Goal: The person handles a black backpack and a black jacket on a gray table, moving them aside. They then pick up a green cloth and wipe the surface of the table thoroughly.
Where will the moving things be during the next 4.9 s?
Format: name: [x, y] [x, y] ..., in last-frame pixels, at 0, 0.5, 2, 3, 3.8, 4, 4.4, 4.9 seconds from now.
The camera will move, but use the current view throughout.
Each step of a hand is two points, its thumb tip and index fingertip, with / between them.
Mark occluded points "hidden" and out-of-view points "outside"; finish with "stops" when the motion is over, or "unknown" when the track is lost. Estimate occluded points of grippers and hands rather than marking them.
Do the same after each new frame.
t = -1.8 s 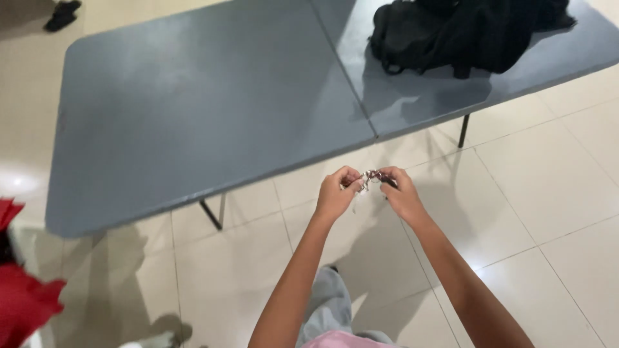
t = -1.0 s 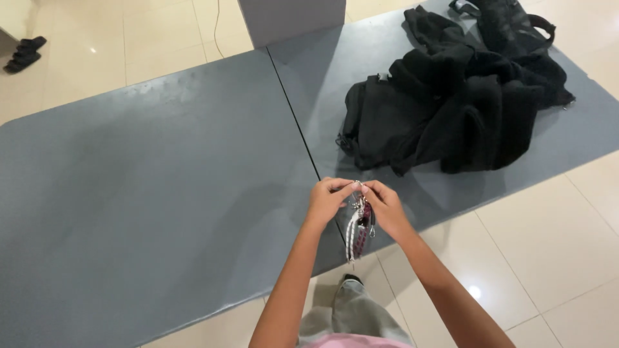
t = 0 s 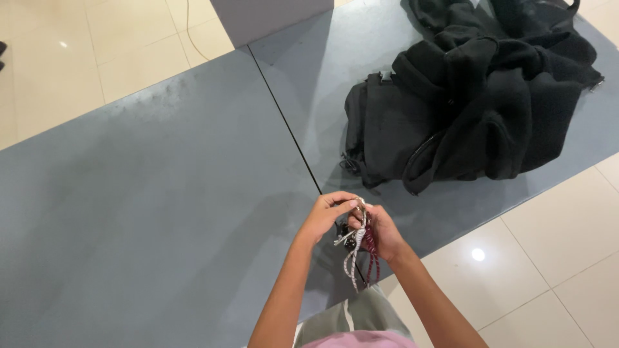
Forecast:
keychain with braided cords: [360, 237] [351, 232] [355, 203] [364, 188] [359, 201] [335, 190] [320, 199] [310, 234]
black fabric backpack: [389, 130] [389, 130] [389, 130] [389, 130] [383, 129] [378, 134] [392, 150] [344, 149]
left hand: [354, 202]/[359, 200] [347, 196]/[347, 197] [342, 193]/[343, 192] [344, 167]/[344, 174] [356, 175]/[341, 159] [375, 189]/[378, 163] [356, 160]/[353, 155] [280, 160]/[282, 151]
right hand: [367, 204]/[363, 218] [350, 210]/[345, 206] [347, 197]/[358, 199] [357, 179]/[366, 183] [378, 183]/[386, 169] [393, 180]/[400, 156] [426, 185]/[461, 157] [398, 158]/[397, 127]

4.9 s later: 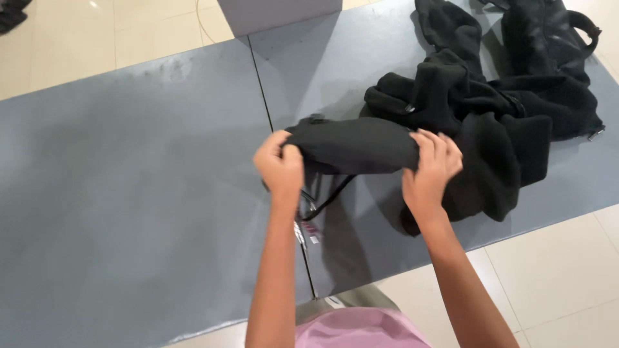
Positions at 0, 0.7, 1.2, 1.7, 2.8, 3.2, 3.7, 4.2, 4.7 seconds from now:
keychain with braided cords: [304, 226] outside outside hidden hidden hidden hidden hidden hidden
black fabric backpack: [353, 147] [195, 327] outside outside outside outside outside stops
left hand: [287, 147]/[291, 137] outside outside outside outside outside outside outside outside
right hand: [409, 166]/[413, 134] [251, 234]/[255, 235] outside outside outside outside outside outside outside

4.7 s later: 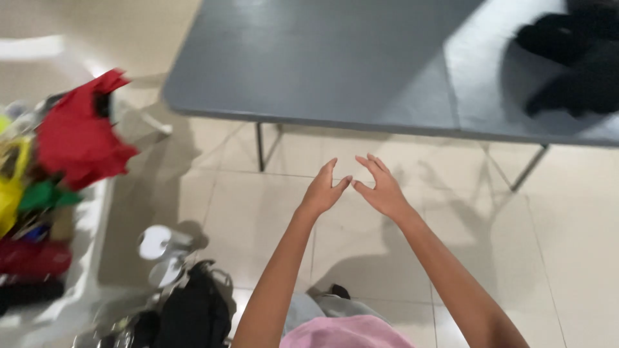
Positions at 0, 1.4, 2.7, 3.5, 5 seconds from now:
black jacket: [575, 68] [575, 68] [384, 214] outside outside
left hand: [349, 177]/[332, 158] [615, 96]/[580, 56] [335, 278]/[325, 257] outside outside
right hand: [354, 183]/[359, 157] [604, 136]/outside [386, 132]/[366, 139] [176, 282]/[170, 281] outside/[104, 339]

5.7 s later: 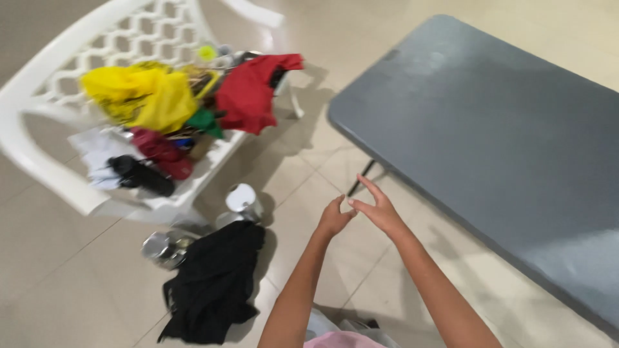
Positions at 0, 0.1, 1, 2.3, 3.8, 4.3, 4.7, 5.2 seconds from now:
black bag with straps: hidden hidden outside outside outside outside [507, 338] outside
left hand: [357, 214]/[342, 197] [388, 214]/[368, 190] outside outside outside [616, 286]/[585, 281] [454, 316]/[432, 314] outside
right hand: [350, 201]/[358, 175] [386, 201]/[397, 175] outside outside outside outside [549, 295]/[540, 295] [392, 302]/[391, 297]

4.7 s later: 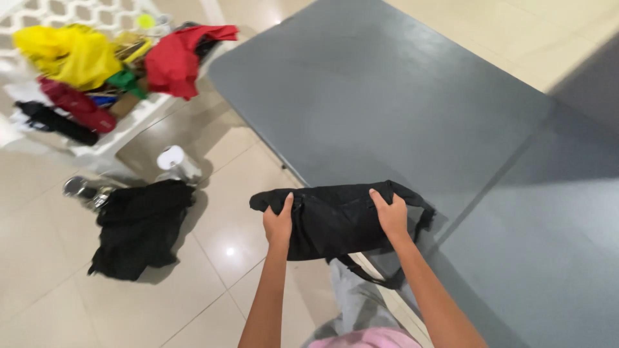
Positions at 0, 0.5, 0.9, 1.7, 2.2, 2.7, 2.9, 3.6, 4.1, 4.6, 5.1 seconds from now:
black bag with straps: [336, 220] [244, 228] [191, 221] [135, 209] [154, 223] [164, 233] stops
green cloth: [127, 82] [127, 82] [127, 82] [127, 82] [127, 82] [127, 82] [127, 82] [127, 82] [120, 93] [125, 96] [151, 81]
left hand: [290, 194]/[286, 200] [185, 229]/[189, 234] [151, 248]/[160, 253] [82, 228]/[86, 234] [106, 248]/[114, 251] [106, 240]/[99, 249] [119, 209]/[110, 216] [153, 132]/[151, 132] [135, 121]/[143, 123] [119, 97]/[130, 95] [112, 95]/[122, 95]
right hand: [374, 190]/[377, 196] [257, 188]/[264, 189] [184, 188]/[194, 184] [134, 174]/[144, 171] [147, 191]/[158, 189] [127, 207]/[135, 194] [136, 193]/[143, 183] [143, 111]/[149, 109] [135, 100]/[134, 101] [156, 103]/[157, 107] [179, 68]/[183, 65]

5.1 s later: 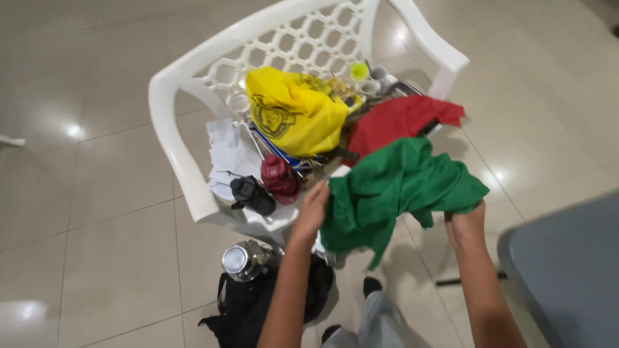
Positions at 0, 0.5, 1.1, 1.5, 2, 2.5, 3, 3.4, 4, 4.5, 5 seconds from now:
green cloth: [397, 189] [410, 287] [449, 314] [483, 343] outside outside [586, 325] [574, 303] outside outside outside
left hand: [325, 185]/[332, 181] [359, 212]/[371, 216] [418, 236]/[430, 246] [465, 256]/[475, 269] [547, 281]/[551, 282] outside [533, 305]/[561, 254] [534, 317]/[558, 282] [585, 278]/[604, 245] outside outside
right hand: [453, 185]/[454, 177] [462, 285]/[457, 281] [520, 334]/[522, 320] outside outside outside outside [537, 313]/[559, 288] [600, 272]/[615, 250] outside outside

